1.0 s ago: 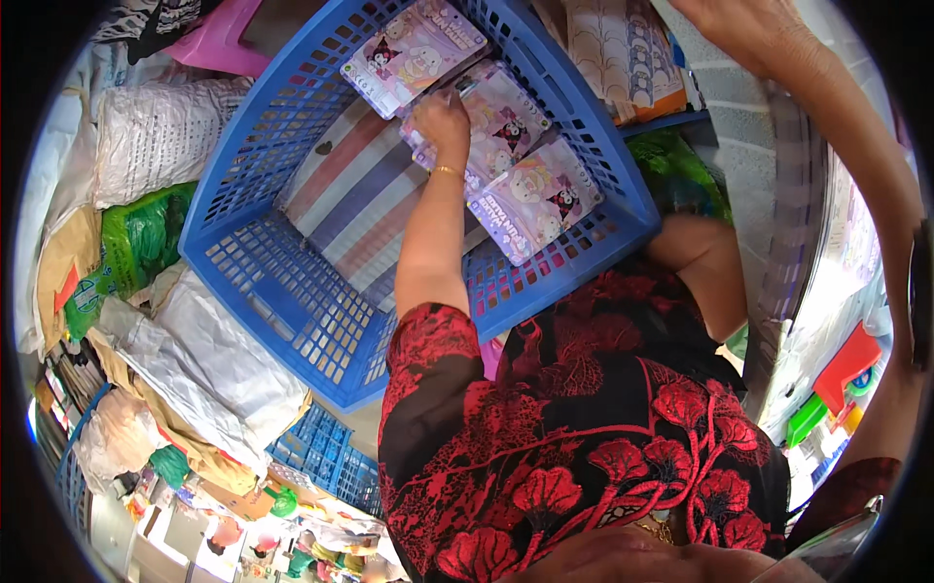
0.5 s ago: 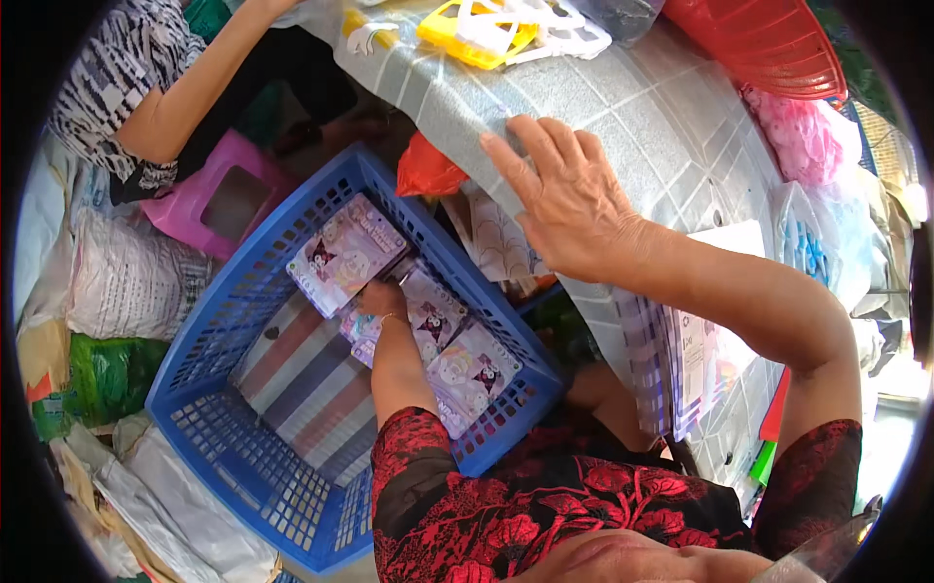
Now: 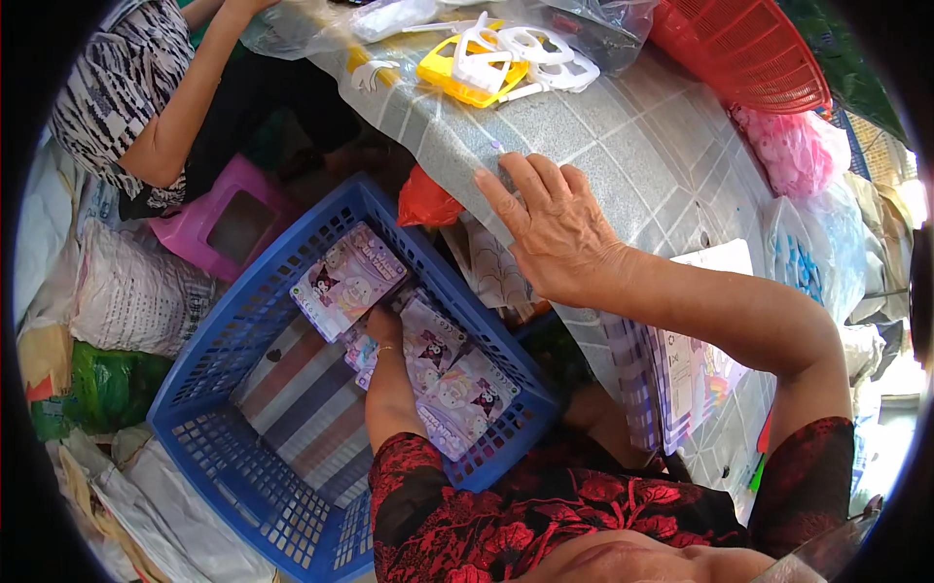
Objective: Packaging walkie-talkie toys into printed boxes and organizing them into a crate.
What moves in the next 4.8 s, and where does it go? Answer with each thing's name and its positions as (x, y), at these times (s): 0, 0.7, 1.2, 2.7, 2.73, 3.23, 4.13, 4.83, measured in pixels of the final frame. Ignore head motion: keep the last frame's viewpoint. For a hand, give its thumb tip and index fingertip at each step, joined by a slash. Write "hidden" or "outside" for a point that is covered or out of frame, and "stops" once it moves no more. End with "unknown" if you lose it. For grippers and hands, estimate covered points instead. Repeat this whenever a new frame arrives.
left hand: (398, 299)/(388, 301) (402, 300)/(390, 300) (411, 289)/(404, 289) (432, 278)/(430, 278) (429, 277)/(425, 276) (414, 270)/(406, 239) (397, 370)/(396, 370) (376, 360)/(373, 361)
right hand: (531, 230)/(500, 171) (555, 230)/(502, 160) (558, 228)/(495, 163) (528, 221)/(467, 173) (540, 214)/(477, 163) (542, 226)/(504, 166) (559, 224)/(514, 156) (556, 223)/(507, 156)

